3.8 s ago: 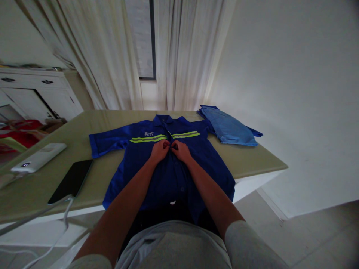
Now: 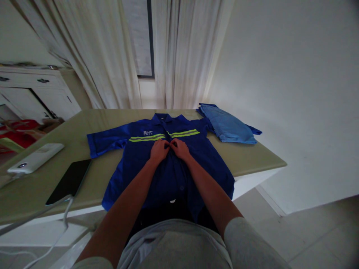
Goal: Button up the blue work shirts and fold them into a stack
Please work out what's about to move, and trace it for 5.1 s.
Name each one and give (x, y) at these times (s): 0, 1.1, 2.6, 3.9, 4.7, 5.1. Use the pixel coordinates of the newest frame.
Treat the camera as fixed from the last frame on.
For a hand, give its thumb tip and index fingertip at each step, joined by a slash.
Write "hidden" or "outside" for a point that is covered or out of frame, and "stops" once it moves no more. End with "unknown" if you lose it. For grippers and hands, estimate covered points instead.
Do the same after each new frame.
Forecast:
left hand: (168, 147)/(169, 145) (170, 146)/(171, 145) (167, 140)/(166, 136) (123, 109)/(119, 110) (127, 144)/(127, 138) (128, 140)/(130, 135)
right hand: (171, 145)/(170, 145) (172, 143)/(171, 144) (176, 203)/(167, 186) (147, 145)/(145, 140) (164, 127)/(167, 121) (187, 114)/(190, 109)

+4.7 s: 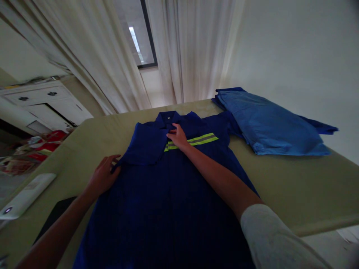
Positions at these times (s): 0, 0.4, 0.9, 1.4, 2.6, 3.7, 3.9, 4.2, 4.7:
dark blue work shirt with reflective stripe: (174, 179) (171, 176) (172, 171) (173, 170) (175, 172) (179, 169) (177, 167) (177, 168) (177, 170)
left hand: (120, 166)/(121, 157) (121, 161)/(126, 152) (174, 138)/(168, 130) (172, 138)/(167, 130) (179, 135)/(176, 132) unknown
right hand: (167, 135)/(171, 124) (197, 112)/(202, 104) (218, 118)/(228, 117) (222, 123)/(223, 111) (205, 145)/(200, 146) (205, 145)/(211, 138) (208, 144)/(211, 137) (215, 142)/(215, 137) (194, 138)/(196, 128)

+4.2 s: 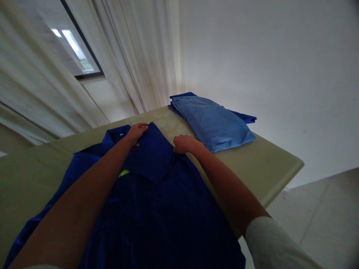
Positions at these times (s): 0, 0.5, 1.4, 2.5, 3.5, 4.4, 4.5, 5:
dark blue work shirt with reflective stripe: (137, 194) (137, 197) (134, 200) (134, 200) (129, 206) (132, 204) (133, 203) (134, 207)
left hand: (149, 127)/(149, 127) (148, 150)/(150, 142) (96, 154)/(104, 151) (78, 156)/(78, 155) (80, 198)/(84, 178) (77, 162)/(67, 154) (79, 162)/(75, 154) (68, 162)/(71, 163)
right hand: (173, 151)/(174, 145) (150, 154)/(152, 140) (148, 160)/(153, 145) (160, 130)/(158, 130) (161, 134)/(158, 134) (163, 133)/(161, 131) (163, 133)/(160, 131) (163, 132)/(163, 133)

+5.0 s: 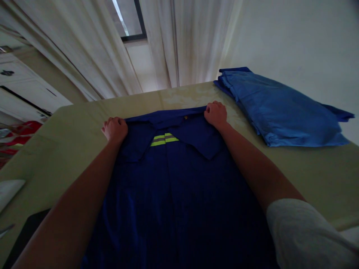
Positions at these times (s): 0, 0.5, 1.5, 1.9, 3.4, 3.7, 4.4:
dark blue work shirt with reflective stripe: (169, 172) (170, 172) (171, 168) (171, 168) (171, 182) (171, 207) (171, 208)
left hand: (123, 120)/(124, 121) (135, 120)/(135, 118) (152, 123)/(156, 122) (158, 127)/(162, 121) (132, 182)/(131, 165) outside/(84, 249) outside
right hand: (208, 110)/(206, 111) (201, 108)/(204, 110) (200, 111)/(201, 112) (195, 115)/(194, 109) (192, 154)/(190, 144) (289, 230)/(270, 204) outside

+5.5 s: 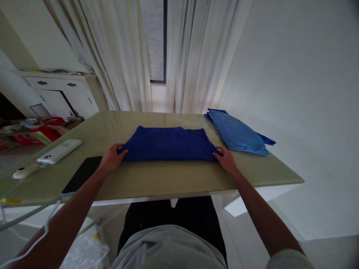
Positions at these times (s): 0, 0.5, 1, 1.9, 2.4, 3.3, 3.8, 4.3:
dark blue work shirt with reflective stripe: (171, 144) (168, 174) (169, 172) (169, 170) (166, 169) (166, 176) (192, 176) (242, 129)
left hand: (128, 150)/(123, 146) (125, 158)/(121, 152) (133, 140)/(133, 141) (151, 149)/(149, 146) (148, 144)/(146, 143) (166, 145)/(161, 146) (174, 148)/(173, 148) (220, 139)/(222, 142)
right hand: (213, 153)/(216, 148) (220, 164)/(223, 159) (217, 149)/(214, 147) (205, 149)/(206, 144) (209, 145)/(208, 144) (199, 149)/(198, 136) (230, 162)/(228, 162) (215, 105)/(213, 104)

